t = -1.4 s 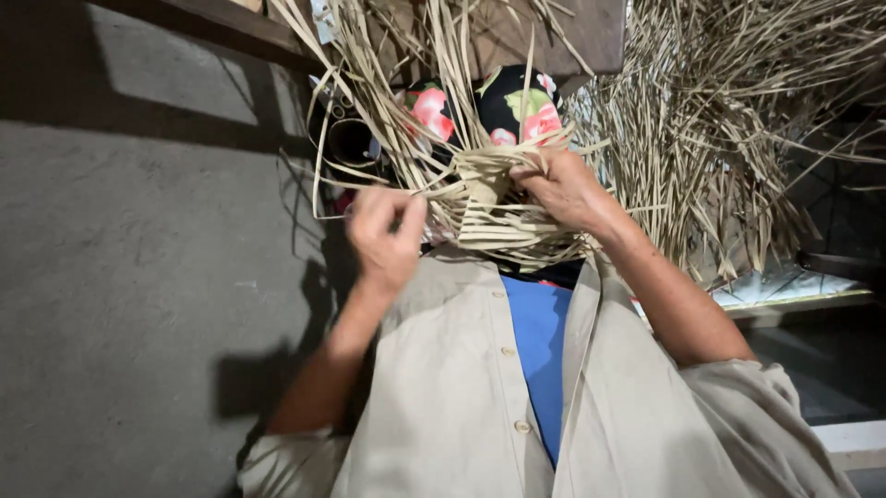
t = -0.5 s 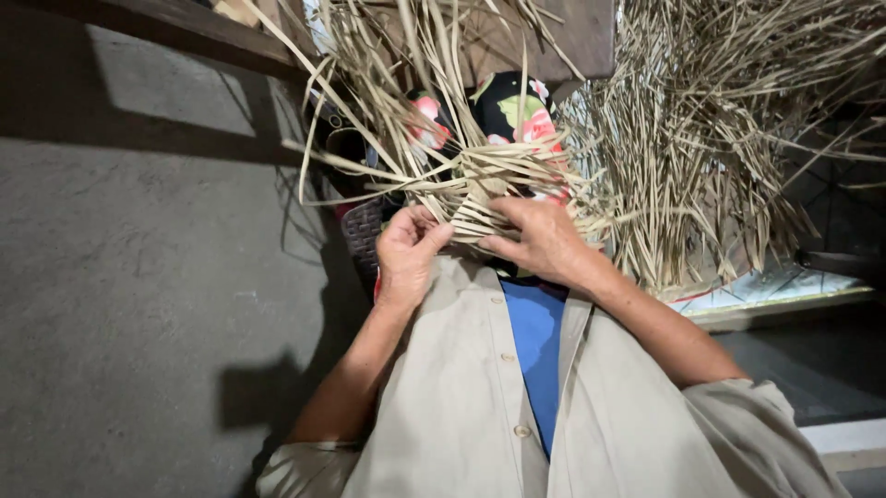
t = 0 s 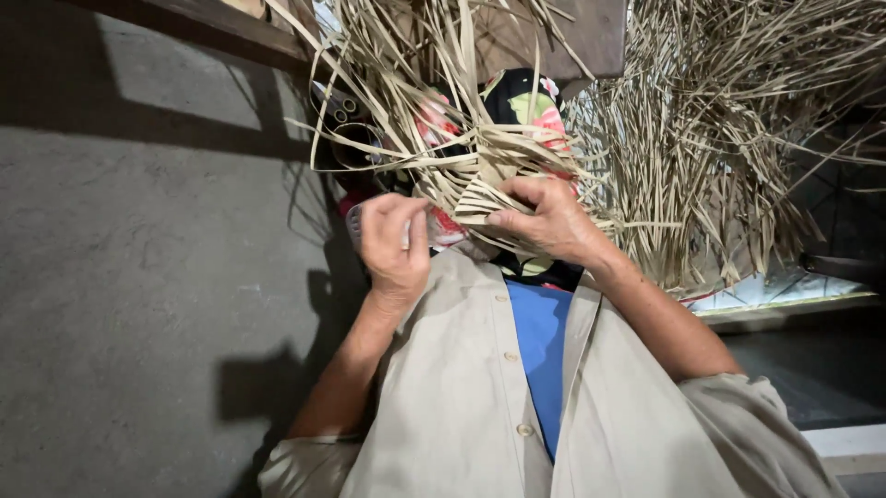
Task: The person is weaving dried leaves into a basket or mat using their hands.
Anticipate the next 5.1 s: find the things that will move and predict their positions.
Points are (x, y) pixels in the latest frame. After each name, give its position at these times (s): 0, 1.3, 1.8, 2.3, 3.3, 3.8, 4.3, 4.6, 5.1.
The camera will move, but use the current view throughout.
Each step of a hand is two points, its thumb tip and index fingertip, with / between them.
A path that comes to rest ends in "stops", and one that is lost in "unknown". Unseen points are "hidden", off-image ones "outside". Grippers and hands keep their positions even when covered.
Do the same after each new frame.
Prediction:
partly woven dried-leaf piece: (487, 177) (484, 190) (482, 191) (475, 193) (473, 197) (478, 192) (480, 182) (481, 181) (487, 195)
left hand: (419, 209)/(424, 200) (445, 228)/(448, 221) (458, 233)/(457, 223) (446, 250)/(436, 246) (438, 234)/(440, 238) (442, 228)/(444, 226) (442, 222)/(442, 220) (441, 218)/(443, 224) (449, 215)/(445, 224)
right hand: (485, 220)/(486, 197) (483, 243)/(487, 236) (481, 241)/(487, 230) (471, 244)/(473, 233) (460, 260)/(464, 274) (454, 244)/(443, 226) (447, 222)/(444, 218) (445, 231)/(449, 225) (364, 406)/(352, 403)

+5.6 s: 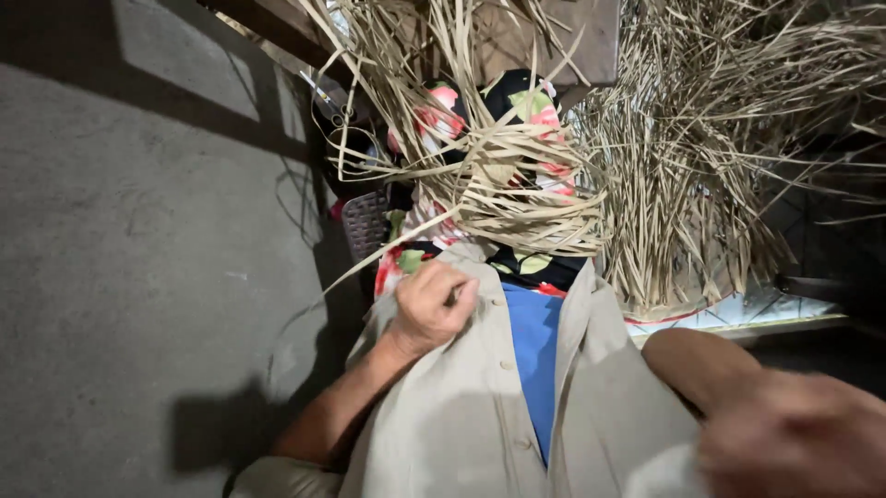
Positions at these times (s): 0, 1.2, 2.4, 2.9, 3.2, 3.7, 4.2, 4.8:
left hand: (459, 268)/(453, 283) (448, 210)/(439, 215) (441, 208)/(449, 205) (450, 213)/(446, 202) (451, 213)/(452, 212) (452, 213)/(447, 215) (454, 198)/(456, 194) (458, 200)/(447, 200)
right hand: (760, 426)/(765, 421) (474, 216)/(487, 224) (459, 227)/(457, 223) (472, 223)/(475, 222) (469, 232)/(485, 230) (489, 197)/(514, 179) (492, 237)/(496, 230) (496, 229)/(496, 234)

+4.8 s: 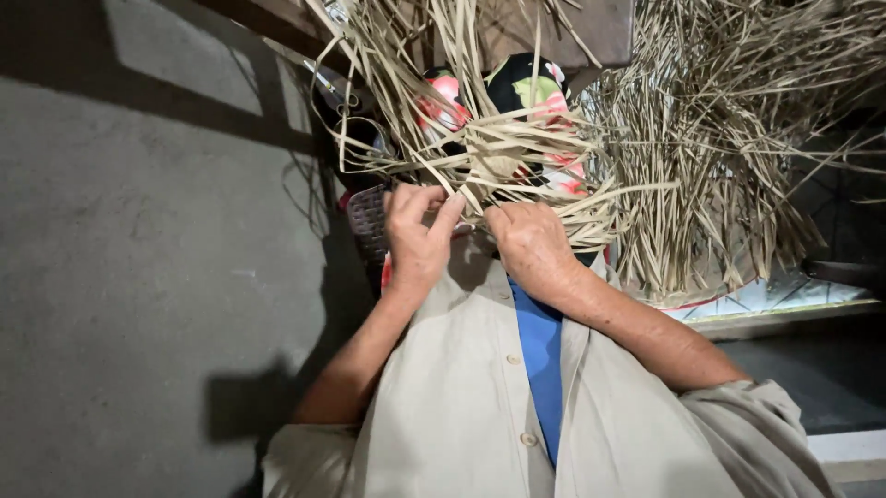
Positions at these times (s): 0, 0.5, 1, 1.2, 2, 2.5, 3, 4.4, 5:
left hand: (459, 194)/(448, 194) (459, 197)/(453, 192) (455, 192)/(458, 196) (460, 188)/(457, 198) (470, 215)/(442, 198) (446, 207)/(443, 204) (444, 203)/(444, 204) (453, 193)/(449, 197) (448, 200)/(448, 205)
right hand: (500, 223)/(499, 228) (464, 201)/(458, 181) (461, 199)/(465, 197) (435, 233)/(430, 227) (475, 241)/(492, 236) (457, 231)/(459, 230) (457, 200)/(441, 178) (476, 220)/(484, 217) (490, 182)/(525, 127)

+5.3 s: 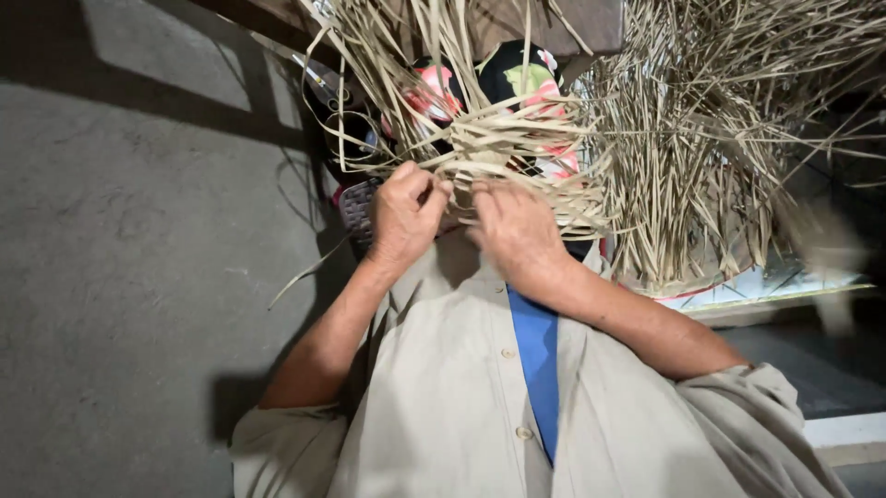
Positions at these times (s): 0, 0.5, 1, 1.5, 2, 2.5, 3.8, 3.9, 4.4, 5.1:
left hand: (445, 181)/(438, 195) (366, 47)/(369, 51) (445, 187)/(438, 194) (450, 188)/(435, 187) (444, 185)/(440, 191) (446, 181)/(440, 194) (432, 195)/(426, 196) (431, 196)/(425, 199) (433, 182)/(427, 176) (442, 190)/(443, 192)
right hand: (468, 231)/(474, 193) (495, 210)/(489, 212) (479, 212)/(481, 203) (454, 196)/(446, 181) (453, 192)/(455, 184) (391, 289)/(384, 281) (465, 210)/(470, 202) (463, 207)/(467, 194) (427, 179)/(425, 173) (455, 181)/(452, 178)

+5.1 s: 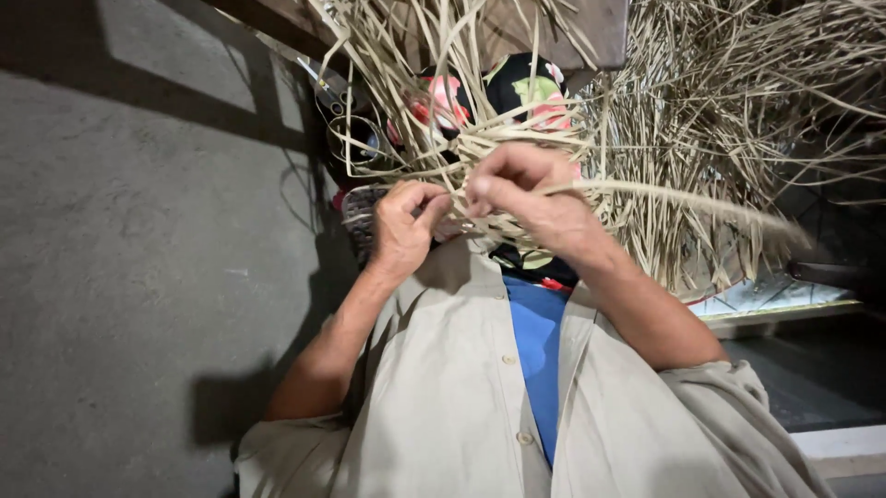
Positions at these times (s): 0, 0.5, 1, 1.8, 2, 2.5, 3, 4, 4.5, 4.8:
left hand: (448, 199)/(449, 201) (447, 195)/(447, 194) (449, 204)/(445, 201) (459, 198)/(451, 206) (456, 193)/(447, 208) (459, 191)/(447, 203) (464, 187)/(461, 187) (431, 185)/(438, 188) (464, 235)/(444, 218) (458, 229)/(436, 213)
right hand: (464, 191)/(462, 188) (464, 213)/(463, 212) (461, 191)/(454, 175) (482, 210)/(493, 209) (474, 213)/(482, 212) (514, 165)/(526, 138) (477, 236)/(497, 202) (480, 226)/(491, 220) (533, 112)/(542, 98) (546, 122)/(556, 89)

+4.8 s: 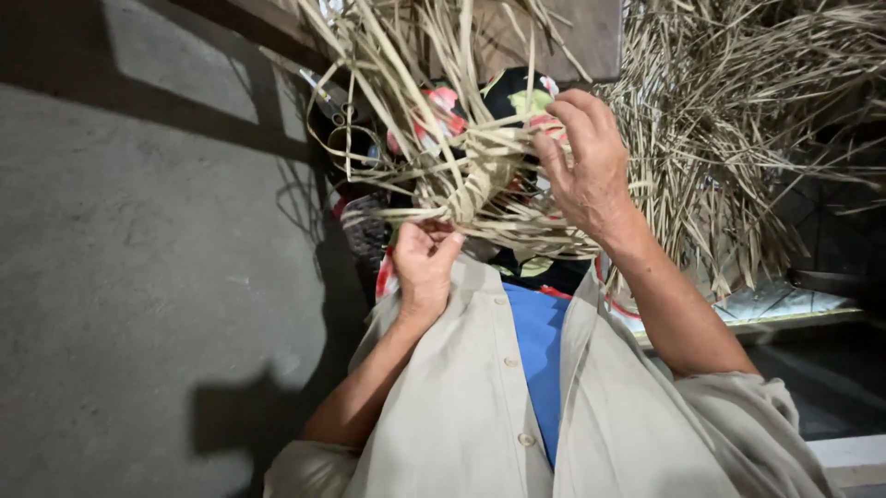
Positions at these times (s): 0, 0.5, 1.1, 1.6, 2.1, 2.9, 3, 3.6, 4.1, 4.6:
left hand: (456, 238)/(434, 222) (454, 218)/(428, 198) (445, 209)/(418, 192) (448, 207)/(419, 188) (427, 215)/(417, 220) (454, 205)/(446, 211) (450, 206)/(443, 215) (446, 205)/(435, 203) (439, 202)/(436, 207) (431, 210)/(423, 210)
right hand: (541, 133)/(551, 102) (534, 192)/(543, 167) (537, 178)/(549, 142) (475, 195)/(485, 191) (471, 218)/(476, 192) (469, 242)/(467, 224) (478, 222)/(467, 208) (453, 201)/(447, 191) (425, 227)/(427, 221) (428, 389)/(378, 360)

